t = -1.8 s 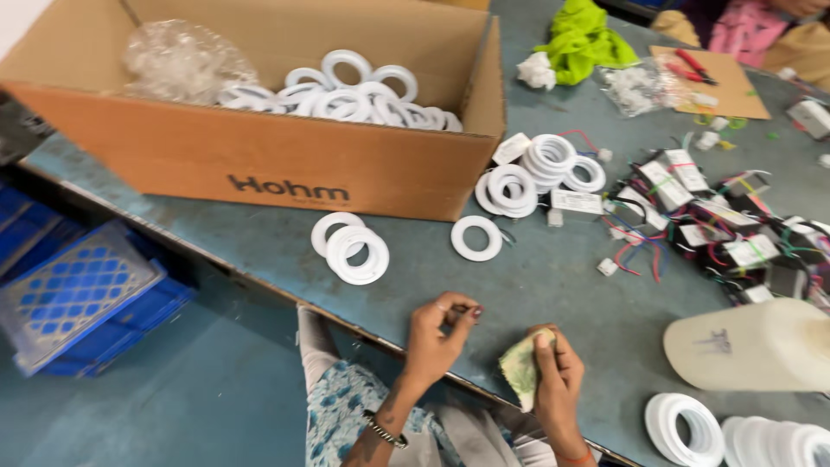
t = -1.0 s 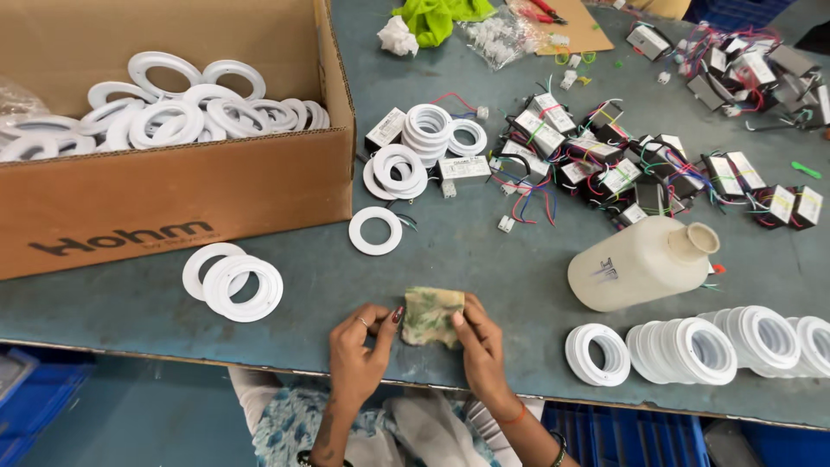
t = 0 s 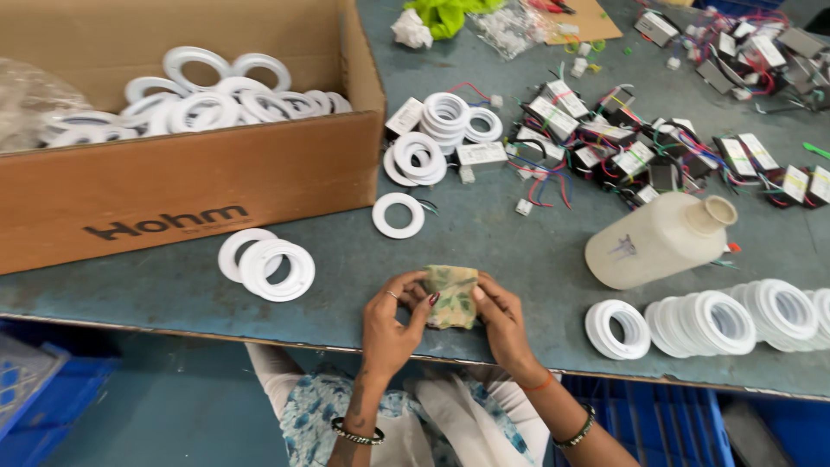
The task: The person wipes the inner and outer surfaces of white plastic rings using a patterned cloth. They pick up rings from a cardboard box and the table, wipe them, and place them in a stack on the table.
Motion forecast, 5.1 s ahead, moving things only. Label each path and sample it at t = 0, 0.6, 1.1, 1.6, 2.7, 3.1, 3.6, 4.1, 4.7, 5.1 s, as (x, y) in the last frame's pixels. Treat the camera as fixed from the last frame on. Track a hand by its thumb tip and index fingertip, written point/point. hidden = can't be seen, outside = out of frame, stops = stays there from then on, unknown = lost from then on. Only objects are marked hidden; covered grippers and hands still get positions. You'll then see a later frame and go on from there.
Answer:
floral patterned cloth: (450, 297) (418, 292) (402, 283) (415, 291) (441, 299) (442, 305) (445, 308) (444, 287) (443, 298) (442, 286)
left hand: (427, 300)/(422, 275) (394, 278)/(408, 277) (391, 286)/(411, 291) (389, 286)/(407, 292) (411, 303)/(414, 292) (421, 281)/(424, 286) (421, 286)/(401, 250) (421, 294)/(387, 254) (428, 299)/(409, 266) (433, 310)/(433, 278)
right hand: (476, 291)/(458, 278) (454, 300)/(437, 308) (417, 292)/(420, 276) (443, 274)/(442, 271) (472, 292)/(465, 279) (478, 287)/(463, 276) (467, 296)/(466, 261) (469, 293)/(466, 278) (462, 303)/(451, 281) (460, 302)/(452, 271)

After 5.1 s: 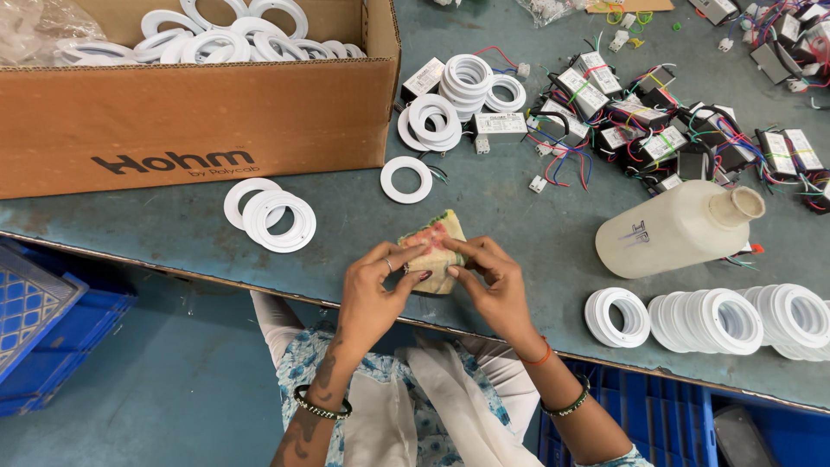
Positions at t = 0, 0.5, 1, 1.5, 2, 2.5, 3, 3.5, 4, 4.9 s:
floral patterned cloth: (433, 253) (430, 271) (428, 260) (441, 250) (430, 253) (445, 251) (442, 245) (434, 255) (427, 257) (476, 274)
left hand: (421, 274)/(425, 243) (426, 260)/(421, 246) (419, 244)/(406, 219) (425, 250)/(420, 225) (415, 236)/(427, 229) (430, 227)/(435, 220) (433, 233)/(436, 227) (429, 264)/(408, 226) (415, 260)/(391, 229) (479, 276)/(477, 255)
right hand: (450, 271)/(445, 239) (448, 257)/(442, 241) (457, 266)/(442, 247) (466, 236)/(457, 224) (450, 248)/(445, 229) (454, 223)/(457, 216) (453, 214)/(459, 214) (456, 217)/(460, 185) (445, 260)/(463, 209) (499, 262)/(494, 250)

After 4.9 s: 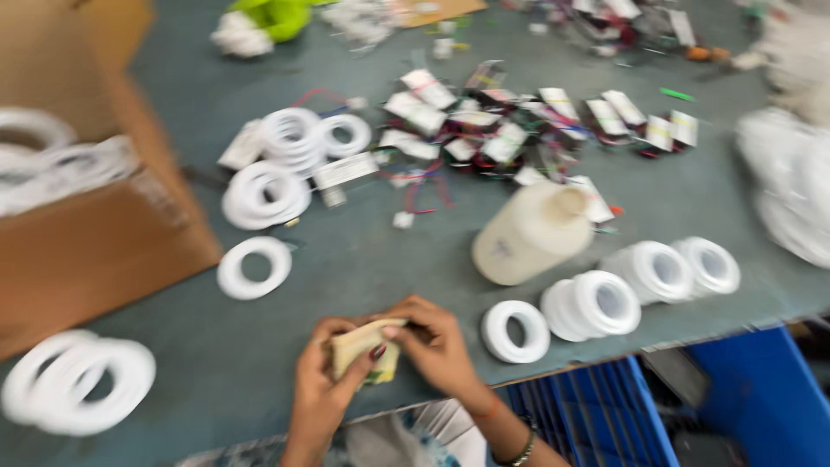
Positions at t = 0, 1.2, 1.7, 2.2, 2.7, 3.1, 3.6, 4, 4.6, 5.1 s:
floral patterned cloth: (366, 350) (300, 324) (286, 339) (277, 341) (272, 338) (267, 340) (271, 339) (274, 331) (290, 322) (330, 340)
translucent white plastic bottle: (532, 233) (408, 245) (357, 236) (348, 232) (340, 223) (337, 221) (336, 217) (359, 221) (436, 209) (437, 208)
left hand: (372, 349)/(362, 327) (313, 332)/(310, 312) (292, 340)/(294, 311) (289, 344)/(287, 311) (291, 346)/(286, 310) (286, 350)/(283, 311) (292, 349)/(285, 313) (297, 347)/(285, 311) (307, 341)/(299, 308) (342, 363)/(344, 318)
right hand: (386, 329)/(377, 317) (403, 284)/(411, 213) (363, 279)/(289, 265) (342, 285)/(272, 287) (325, 290)/(260, 296) (315, 292)/(248, 308) (305, 292)/(238, 308) (344, 279)/(303, 219) (404, 267)/(467, 164) (333, 372)/(277, 316)

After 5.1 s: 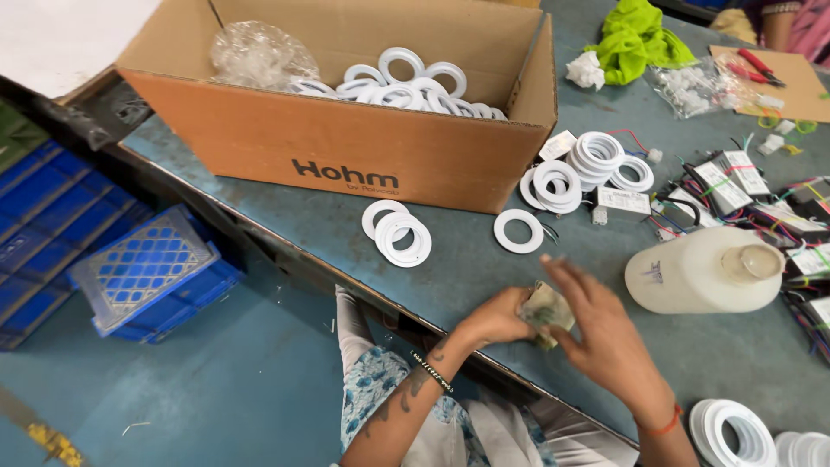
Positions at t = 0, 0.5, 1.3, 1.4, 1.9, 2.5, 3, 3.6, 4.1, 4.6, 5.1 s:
floral patterned cloth: (545, 313) (553, 347) (581, 327) (582, 327) (585, 329) (578, 318) (585, 314) (526, 320) (524, 305) (507, 300) (516, 327)
white plastic ring: (403, 240) (403, 240) (409, 237) (408, 238) (407, 240) (486, 284) (523, 323) (510, 320) (505, 302) (496, 304) (493, 307)
left hand: (547, 335)/(564, 305) (540, 354)/(566, 281) (434, 254)/(406, 207) (432, 254)/(410, 207) (427, 258)/(405, 212) (479, 288)/(476, 249) (530, 345)/(522, 293) (520, 347)/(506, 267) (506, 330)/(495, 252) (505, 332)/(487, 246) (497, 339)/(482, 250)
right hand: (551, 333)/(549, 263) (547, 357)/(552, 308) (585, 324)/(600, 303) (585, 326)/(602, 301) (586, 331)/(607, 299) (574, 310)/(579, 281) (579, 311)/(585, 296) (540, 348)/(527, 306) (517, 299)/(513, 283) (516, 321)/(501, 293) (536, 351)/(514, 315)

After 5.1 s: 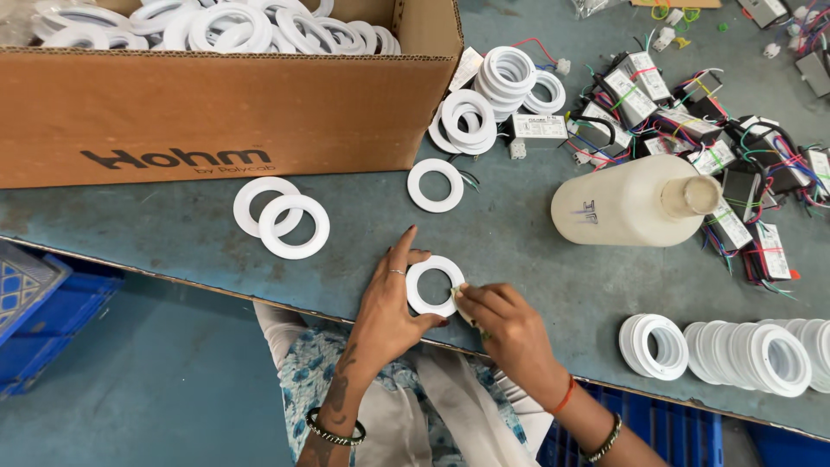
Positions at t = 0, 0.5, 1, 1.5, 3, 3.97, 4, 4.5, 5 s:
floral patterned cloth: (463, 304) (468, 295) (445, 266) (447, 256) (450, 272) (471, 258) (470, 259) (467, 253) (469, 280)
white plastic ring: (434, 287) (433, 287) (433, 278) (432, 278) (434, 293) (434, 293) (434, 293) (443, 260) (439, 268)
left hand: (445, 322)/(410, 226) (439, 318)/(422, 231) (449, 312)/(427, 248) (449, 312)/(420, 244) (423, 333)/(319, 284) (426, 301)/(386, 250) (415, 307)/(372, 267) (460, 295)/(418, 247) (450, 306)/(418, 242)
right hand: (488, 323)/(458, 291) (487, 313)/(459, 284) (465, 290)/(439, 260) (464, 282)/(442, 253) (470, 303)/(446, 272) (480, 264)/(454, 240) (480, 265)/(456, 241) (462, 254)/(450, 232) (479, 291)/(459, 264)

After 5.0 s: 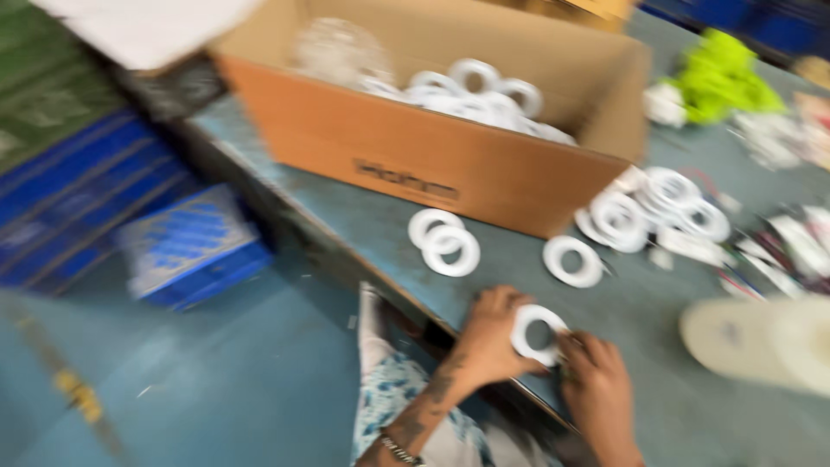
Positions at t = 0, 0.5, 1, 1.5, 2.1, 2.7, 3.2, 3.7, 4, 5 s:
floral patterned cloth: (565, 355) (536, 323) (543, 330) (571, 392) (558, 349) (549, 334) (558, 352) (535, 331) (562, 366) (605, 397)
white plastic ring: (539, 335) (528, 341) (527, 341) (527, 343) (528, 348) (527, 348) (532, 350) (528, 360) stops
left hand: (541, 371)/(529, 302) (533, 373)/(527, 307) (529, 373)/(526, 308) (524, 376)/(527, 298) (531, 379)/(530, 315) (529, 380)/(530, 317) (524, 378)/(524, 305) (527, 390)/(529, 324) (524, 392)/(527, 325) (534, 403)/(515, 323)
right hand: (573, 370)/(561, 336) (553, 348)/(538, 317) (557, 354)/(542, 323) (586, 408)/(563, 365) (569, 380)/(551, 341) (557, 361)/(545, 332) (570, 387)/(554, 342) (554, 362)/(535, 331) (576, 395)/(554, 353) (618, 423)/(600, 368)

